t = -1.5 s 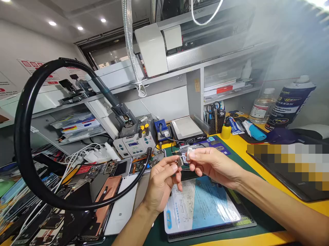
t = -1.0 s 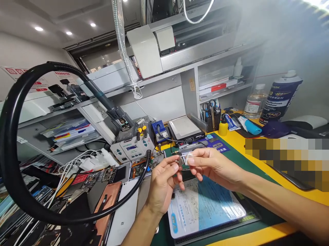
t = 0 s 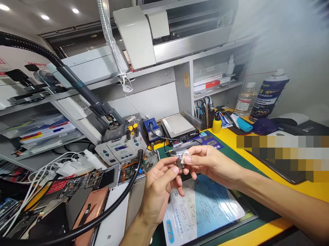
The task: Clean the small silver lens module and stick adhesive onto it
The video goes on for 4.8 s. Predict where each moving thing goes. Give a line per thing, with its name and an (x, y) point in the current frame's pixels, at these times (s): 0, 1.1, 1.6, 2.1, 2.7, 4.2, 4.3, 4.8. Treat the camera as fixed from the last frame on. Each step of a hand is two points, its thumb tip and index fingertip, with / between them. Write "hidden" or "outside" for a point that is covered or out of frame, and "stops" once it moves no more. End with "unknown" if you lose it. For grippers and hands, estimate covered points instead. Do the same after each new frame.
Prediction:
small silver lens module: (180, 163) (180, 164) (181, 165) (181, 165) (183, 166) (184, 166) (184, 166) (186, 168)
left hand: (179, 166)/(178, 159) (180, 165)/(179, 159) (180, 167)/(180, 160) (181, 168)/(181, 161) (183, 168)/(182, 162) (182, 170)/(181, 164) stops

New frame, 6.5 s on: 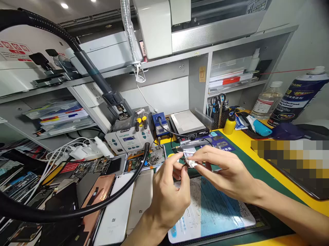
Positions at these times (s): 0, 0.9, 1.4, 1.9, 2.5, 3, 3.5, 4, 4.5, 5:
small silver lens module: (185, 164) (185, 163) (184, 163) (184, 161) (183, 161) (183, 161) (183, 161) (183, 161) (181, 158) (181, 157)
small white cleaning wipe: (191, 163) (191, 164) (191, 163) (191, 167) (190, 166) (190, 169) (190, 167) (190, 167) (189, 170) (189, 170)
left hand: (183, 169)/(184, 155) (183, 169)/(184, 155) (182, 170)/(183, 156) (181, 169)/(182, 154) (180, 168)/(181, 152) (179, 169)/(180, 152) (179, 169)/(180, 152) (180, 168)/(180, 151) (180, 164)/(176, 151) (181, 161)/(176, 150)

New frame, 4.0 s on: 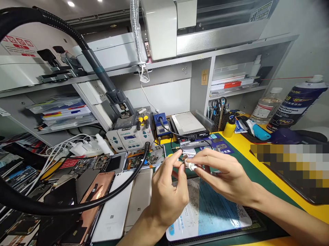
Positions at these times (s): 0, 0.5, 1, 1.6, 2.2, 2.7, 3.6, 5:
small white cleaning wipe: (191, 166) (189, 169) (189, 170) (190, 168) (192, 164) (198, 154) (200, 159) (192, 161)
left hand: (180, 167)/(181, 151) (180, 163)/(177, 150) (182, 160)/(177, 150) stops
right hand: (197, 169)/(187, 166) (196, 170)/(187, 168) (196, 170)/(186, 166) (198, 168)/(188, 165) (199, 167)/(190, 163) (198, 156)/(201, 159) (203, 161)/(199, 156) (195, 168)/(189, 157)

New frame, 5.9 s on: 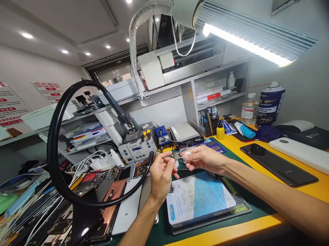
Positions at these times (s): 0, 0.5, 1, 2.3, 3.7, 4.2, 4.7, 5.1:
left hand: (175, 158)/(172, 153) (177, 159)/(175, 153) (178, 160)/(175, 152) (181, 162)/(179, 156) (177, 160)/(174, 154) stops
right hand: (183, 158)/(180, 157) (182, 158)/(183, 160) (183, 159)/(183, 161) (182, 161)/(185, 163) (181, 160)/(183, 160) stops

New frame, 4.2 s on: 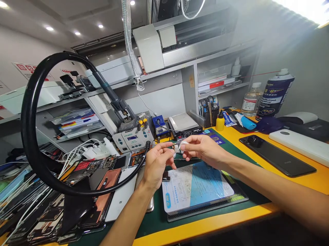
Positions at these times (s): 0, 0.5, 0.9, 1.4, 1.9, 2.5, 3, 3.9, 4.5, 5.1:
left hand: (176, 150)/(173, 144) (177, 150)/(174, 144) (178, 150)/(174, 144) (178, 151)/(175, 145) (178, 151)/(178, 148) stops

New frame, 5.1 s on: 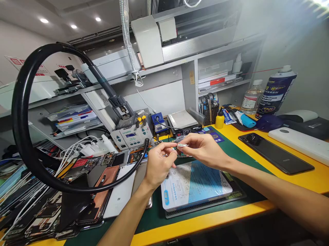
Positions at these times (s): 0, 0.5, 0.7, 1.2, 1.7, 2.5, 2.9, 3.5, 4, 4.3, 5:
small silver lens module: (176, 148) (176, 148) (176, 148) (175, 147) (175, 148) (174, 147) (174, 145) (175, 145) (174, 143) (173, 142) (175, 145)
small white cleaning wipe: (182, 146) (182, 146) (181, 147) (181, 149) (181, 146) (178, 152) (179, 152) (179, 151) (180, 148) (180, 148) (182, 143)
left hand: (178, 151)/(178, 146) (179, 151)/(179, 146) (179, 152)/(179, 146) (177, 149)/(177, 144) (176, 149)/(177, 144) (175, 147)/(173, 145) (173, 146)/(172, 144) (175, 145)/(173, 143) (171, 144)/(170, 142) stops
right hand: (179, 148)/(177, 149) (179, 149)/(178, 152) (178, 150)/(178, 151) (179, 151)/(177, 152) (179, 149)/(177, 150) (181, 154)/(178, 154) (183, 155)/(180, 155) (184, 154)/(180, 155) (183, 149)/(181, 151) (181, 148)/(181, 150) (179, 146)/(183, 146)

